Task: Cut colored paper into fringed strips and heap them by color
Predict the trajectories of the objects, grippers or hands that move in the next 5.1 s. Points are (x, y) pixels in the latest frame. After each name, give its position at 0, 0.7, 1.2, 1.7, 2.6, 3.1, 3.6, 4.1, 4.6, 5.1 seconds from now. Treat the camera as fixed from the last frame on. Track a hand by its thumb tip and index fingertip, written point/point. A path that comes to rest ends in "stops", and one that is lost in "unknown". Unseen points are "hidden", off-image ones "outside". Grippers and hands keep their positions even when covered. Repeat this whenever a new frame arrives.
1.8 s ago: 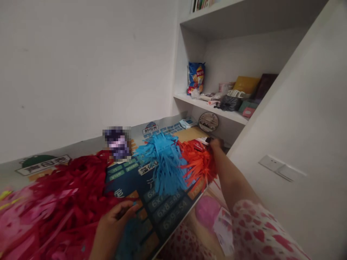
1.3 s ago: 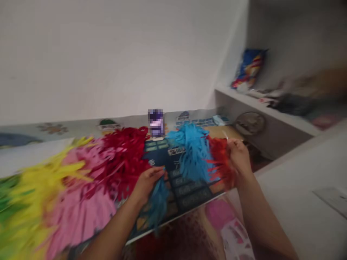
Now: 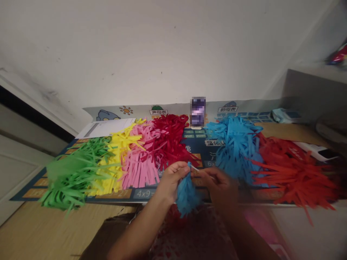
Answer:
blue paper tassel: (187, 194) (185, 209) hidden hidden hidden hidden hidden hidden hidden hidden
white string: (196, 169) (216, 171) (278, 180) (274, 192) stops
left hand: (192, 168)/(188, 168) (197, 189)/(197, 184) unknown
right hand: (201, 171)/(198, 174) (241, 148)/(232, 154) (322, 117)/(319, 127) (220, 129)/(221, 132) (176, 135)/(178, 134) (176, 132)/(179, 131) (178, 129)/(180, 130) (171, 128)/(173, 130) (165, 126)/(167, 124) (169, 120)/(172, 124)

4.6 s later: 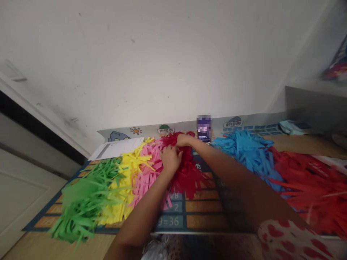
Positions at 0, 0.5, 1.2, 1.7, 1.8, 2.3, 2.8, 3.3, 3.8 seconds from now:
red fringed paper sheet: hidden hidden (182, 155) (182, 155) (182, 155) (182, 156) (181, 153) (166, 137) hidden
left hand: (181, 151)/(178, 151) (180, 152)/(178, 153) (179, 153)/(178, 154) (178, 153)/(177, 154) (178, 153)/(177, 155) (180, 154)/(178, 155) (180, 150)/(178, 147) (161, 127)/(158, 129) unknown
right hand: (173, 144)/(175, 142) (178, 138)/(180, 141) (185, 148)/(186, 155) (185, 150)/(184, 153) (187, 149)/(184, 152) (184, 150)/(184, 154) (184, 150)/(184, 153) (185, 149)/(187, 153) (189, 145)/(191, 143)

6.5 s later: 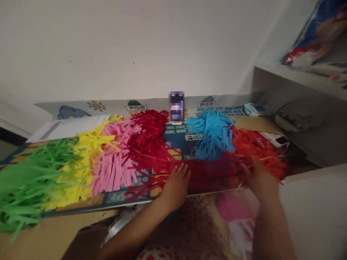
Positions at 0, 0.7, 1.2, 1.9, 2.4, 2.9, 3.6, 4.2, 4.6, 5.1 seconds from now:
red fringed paper sheet: (203, 173) (184, 171) (182, 167) (183, 166) (184, 164) (185, 163) (186, 163) (183, 165) stops
left hand: (185, 184)/(190, 172) (169, 175)/(173, 176) (170, 163)/(168, 166) (171, 163)/(168, 165) (174, 168)/(177, 168) (173, 171)/(178, 167) (174, 169)/(177, 169) (173, 171)/(176, 171) (171, 164)/(169, 169) (171, 162)/(169, 166)

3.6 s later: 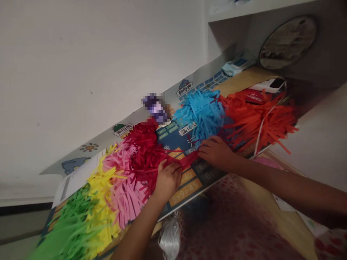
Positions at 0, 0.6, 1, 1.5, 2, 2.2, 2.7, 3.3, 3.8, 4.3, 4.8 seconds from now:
left hand: (181, 171)/(184, 169) (180, 173)/(183, 171) (176, 167)/(177, 173) (176, 165)/(176, 170) (179, 167)/(183, 164) (183, 168)/(184, 166) (179, 166)/(180, 168) (176, 167)/(176, 170) (177, 166)/(176, 170) (183, 167)/(182, 168) (179, 165)/(181, 166)
right hand: (199, 158)/(198, 158) (199, 161)/(198, 162) (195, 155)/(198, 157) (194, 155)/(200, 156) (196, 153)/(197, 152) (195, 160)/(196, 162) (191, 159)/(193, 161) (196, 155)/(200, 155) (197, 154)/(199, 152) (194, 158)/(197, 158) (190, 158)/(192, 157)

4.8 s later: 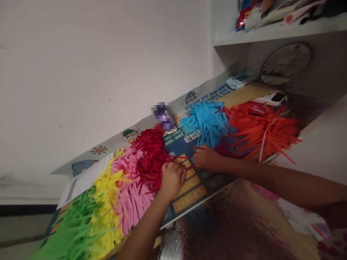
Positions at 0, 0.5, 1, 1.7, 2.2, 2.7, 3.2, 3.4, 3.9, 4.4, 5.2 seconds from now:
red fringed paper sheet: (190, 168) (192, 167) (191, 165) (186, 177) (188, 195) (172, 182) (170, 183) (170, 184) (172, 185) (178, 184) (176, 183)
left hand: (185, 171)/(186, 172) (181, 170)/(181, 173) (189, 170)/(191, 171) (179, 165)/(183, 162) (177, 175)/(182, 170) (168, 157)/(172, 160) (165, 156)/(171, 162) (166, 156)/(172, 163) (168, 156)/(169, 159) (170, 158)/(172, 158) (173, 159)/(175, 160)
right hand: (196, 165)/(197, 164) (201, 161)/(203, 160) (196, 167)/(198, 168) (185, 165)/(182, 166) (181, 173)/(174, 171) (181, 140)/(181, 141) (187, 141)/(187, 140) (189, 142)/(189, 142) (188, 141)/(185, 142) (178, 152)/(178, 153) (175, 157)/(176, 157)

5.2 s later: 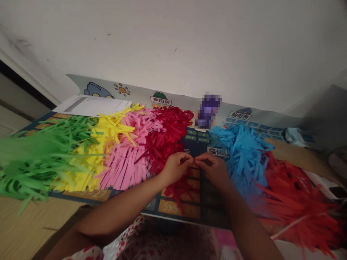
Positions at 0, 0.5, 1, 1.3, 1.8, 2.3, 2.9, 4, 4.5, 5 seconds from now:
red fringed paper sheet: (181, 186) (179, 187) (180, 192) (181, 212) (181, 213) (187, 215) (189, 206) (190, 189) (182, 196) (186, 199)
left hand: (193, 160)/(194, 163) (193, 165)/(194, 162) (196, 171)/(192, 167) (198, 183)/(192, 177) (200, 185)/(195, 179) (199, 187)/(207, 187) (205, 183)/(208, 180) (205, 173)/(202, 170) (205, 172)/(204, 173) (209, 175)/(204, 170)
right hand: (197, 160)/(196, 160) (196, 164)/(196, 164) (201, 169)/(198, 168) (199, 178)/(195, 177) (202, 182)/(196, 180) (208, 183)/(204, 183) (216, 185)/(210, 181) unknown

